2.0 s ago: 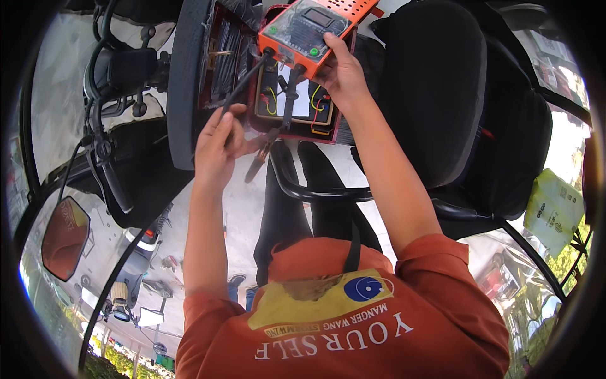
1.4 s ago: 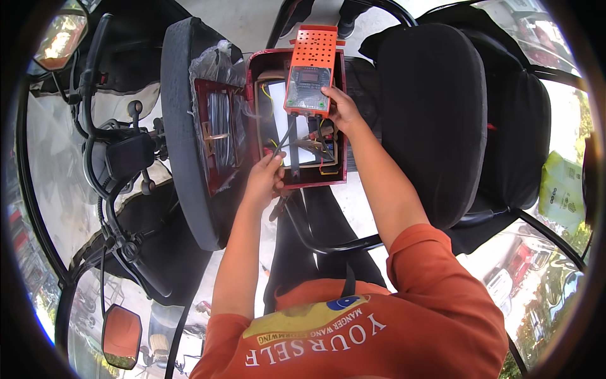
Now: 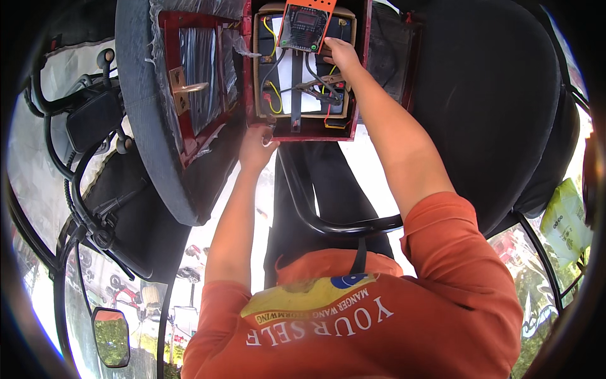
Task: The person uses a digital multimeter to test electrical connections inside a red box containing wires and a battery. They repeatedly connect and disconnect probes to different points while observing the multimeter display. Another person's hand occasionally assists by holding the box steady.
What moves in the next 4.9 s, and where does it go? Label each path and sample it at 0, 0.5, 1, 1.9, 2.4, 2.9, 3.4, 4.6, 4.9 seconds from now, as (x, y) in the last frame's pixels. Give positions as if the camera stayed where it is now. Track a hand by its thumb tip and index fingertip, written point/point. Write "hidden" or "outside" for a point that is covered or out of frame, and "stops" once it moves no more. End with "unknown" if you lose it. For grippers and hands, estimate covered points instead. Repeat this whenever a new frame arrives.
red-handled test clamp: (267, 135) (272, 129) (280, 126) (259, 115) (252, 116) (252, 116) (252, 114) (250, 106) (251, 105)
black-handled test clamp: (320, 88) (322, 87) (316, 87) (346, 94) (346, 99) (350, 107) (347, 109) stops
left hand: (274, 142)/(267, 131) (266, 138)/(264, 134) (265, 126)/(262, 125) (263, 127)/(258, 128) (262, 123)/(258, 124) (260, 128)/(256, 133) (259, 129)/(257, 132) (257, 120)/(255, 127) (258, 120)/(256, 128)
right hand: (325, 38)/(319, 41) (337, 77)/(332, 69) (326, 92)/(328, 83) (358, 109)/(366, 103) (359, 108)/(367, 107) (356, 116)/(364, 114) (355, 115)/(362, 115) (349, 117)/(357, 118) (349, 119)/(357, 120)

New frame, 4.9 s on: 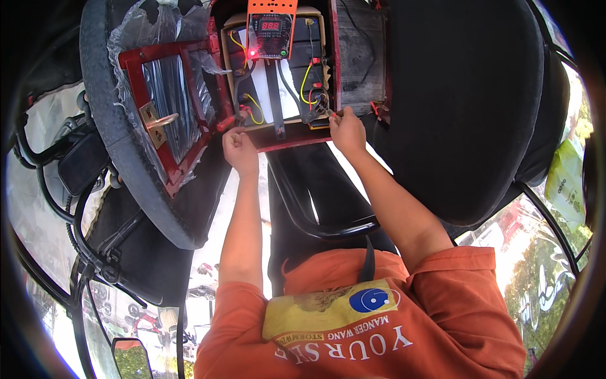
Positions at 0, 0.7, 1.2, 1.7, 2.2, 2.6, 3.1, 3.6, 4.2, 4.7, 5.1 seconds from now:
red-handled test clamp: (233, 120) (238, 118) (242, 120) (255, 123) (248, 125) (252, 123) (253, 125) (255, 123) stops
black-handled test clamp: (325, 110) (316, 117) (313, 117) (299, 115) (298, 116) (298, 114) (298, 118) stops
left hand: (242, 134)/(241, 142) (247, 135)/(247, 124) (258, 131)/(259, 131) (289, 125)/(280, 125) (281, 124)/(276, 127) (278, 121)/(275, 126) (289, 127)/(282, 127) (292, 127)/(280, 128) (301, 130)/(288, 127) (295, 127)/(281, 130) (299, 133)/(282, 136)
right hand: (332, 117)/(340, 117) (327, 119)/(335, 115) (326, 120)/(333, 116) (319, 124)/(323, 118) (315, 124)/(323, 118) (311, 126)/(321, 120) (317, 129)/(326, 121) (316, 129)/(324, 120) (323, 124)/(331, 120) stops

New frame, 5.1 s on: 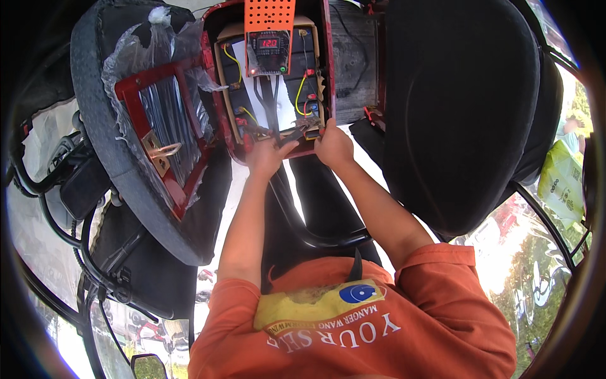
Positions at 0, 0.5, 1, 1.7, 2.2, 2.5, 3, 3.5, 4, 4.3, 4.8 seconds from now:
orange battery tester: (269, 33) (269, 33) (269, 33) (269, 33) (269, 33) (270, 29) (269, 30) (269, 32) (280, 32) stops
black-handled test clamp: (297, 133) (298, 131) (298, 131) (298, 130) (283, 139) hidden hidden hidden hidden hidden hidden
left hand: (296, 145)/(279, 148) (295, 145)/(286, 134) (293, 144)/(282, 136) (293, 143)/(284, 136) (290, 142)/(279, 148) (289, 142)/(279, 148) (288, 145)/(282, 143) stops
right hand: (320, 139)/(328, 129) (319, 140)/(328, 129) (319, 140)/(327, 130) (321, 132)/(329, 127) (246, 87)/(262, 92) (242, 82)/(257, 90) (243, 80)/(260, 88) (245, 79)/(260, 86) stops

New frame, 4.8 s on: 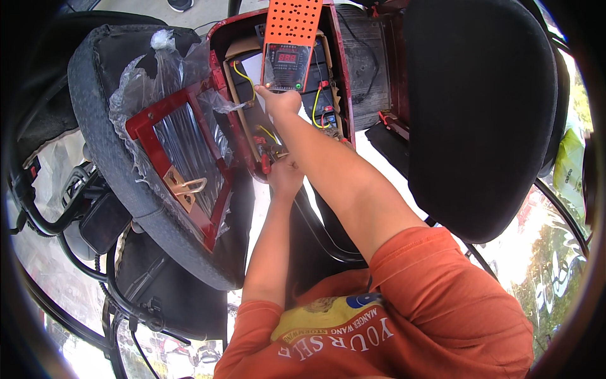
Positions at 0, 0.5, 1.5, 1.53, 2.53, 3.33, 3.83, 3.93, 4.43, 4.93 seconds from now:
orange battery tester: (290, 45) (290, 46) (292, 47) (292, 47) (289, 54) (294, 59) stops
red-handled test clamp: (272, 158) (272, 157) (272, 158) (271, 158) (272, 157) (270, 157) (270, 164) (267, 163) (271, 168) (298, 188)
black-handled test clamp: hidden hidden hidden hidden hidden (315, 144) (327, 142) (328, 142) (325, 145) (312, 151)
left hand: (303, 162)/(299, 160) (307, 160)/(302, 157) (307, 157)/(301, 158) (307, 158)/(301, 158) (308, 158)/(298, 167) (309, 159)/(299, 154) (308, 166)/(298, 164) (306, 164)/(298, 162) (291, 164)/(297, 165) (264, 158)/(273, 155)
right hand: (258, 91)/(270, 97) (258, 91)/(273, 98) (259, 90)/(275, 98) (259, 90)/(275, 97) (259, 88)/(276, 99) (331, 142)/(332, 149) (345, 146)/(349, 138) (346, 145)/(349, 139) (345, 150)/(342, 151) (323, 161)/(324, 165)

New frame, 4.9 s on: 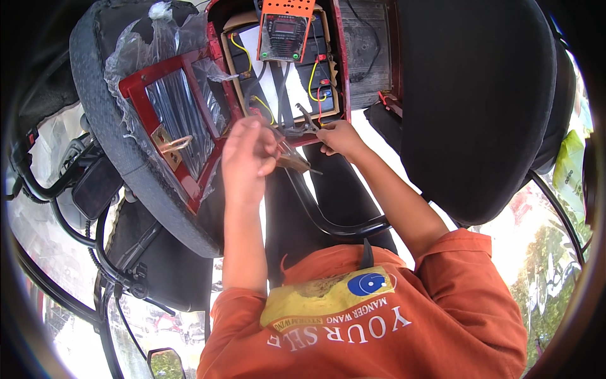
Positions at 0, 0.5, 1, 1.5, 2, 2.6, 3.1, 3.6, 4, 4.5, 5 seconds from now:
red-handled test clamp: (287, 153) (305, 120) (327, 80) (304, 82) (336, 77) (337, 83) (356, 95) (346, 98) stops
black-handled test clamp: (307, 123) hidden hidden hidden (322, 119) (313, 119) (285, 125) (273, 124) (269, 127) (266, 124) (259, 114)
left hand: (254, 122)/(263, 120) (278, 97)/(279, 90) (300, 77)/(301, 69) (333, 77)/(339, 72) (320, 136)/(322, 132) (329, 134)/(320, 129) (280, 132)/(274, 128) (266, 125)/(260, 122) (260, 125)/(254, 122) (257, 124)/(249, 120) (248, 118)/(243, 111)
right hand: (317, 133)/(318, 138) (333, 129)/(334, 103) (303, 116)/(318, 95) (320, 98)/(347, 74) (342, 82)/(345, 69) (345, 86)/(340, 86) (356, 100)/(355, 99) (338, 104)/(340, 98) (337, 99)/(335, 100) (337, 100)/(335, 100) (336, 98)/(335, 95)

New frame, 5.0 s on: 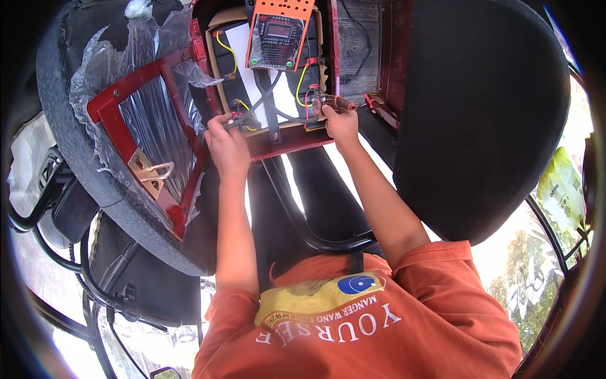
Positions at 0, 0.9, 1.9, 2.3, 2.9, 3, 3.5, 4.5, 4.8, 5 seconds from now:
red-handled test clamp: (333, 104) (328, 101) (323, 97) (320, 97) (314, 96) (312, 96) (307, 98) (300, 104) (302, 104) (306, 105)
black-handled test clamp: (243, 121) (238, 113) (253, 115) (262, 112) hidden hidden hidden (278, 125) stops
left hand: (232, 125)/(226, 117) (238, 116)/(232, 107) (249, 108)/(251, 94) (263, 112)/(265, 98) (262, 116)/(267, 102) (271, 115)/(269, 101) (281, 112)/(269, 103) (283, 106)/(276, 95) (282, 109)/(276, 100) (280, 113)/(277, 102)
right hand: (325, 104)/(324, 101) (321, 103)/(324, 98) (318, 104)/(318, 101) (318, 102)/(318, 100) (313, 102)/(312, 101) (312, 101)/(311, 101) (305, 101)/(300, 105) (298, 99)/(296, 106) (299, 98)/(298, 105) (300, 104)/(301, 106)

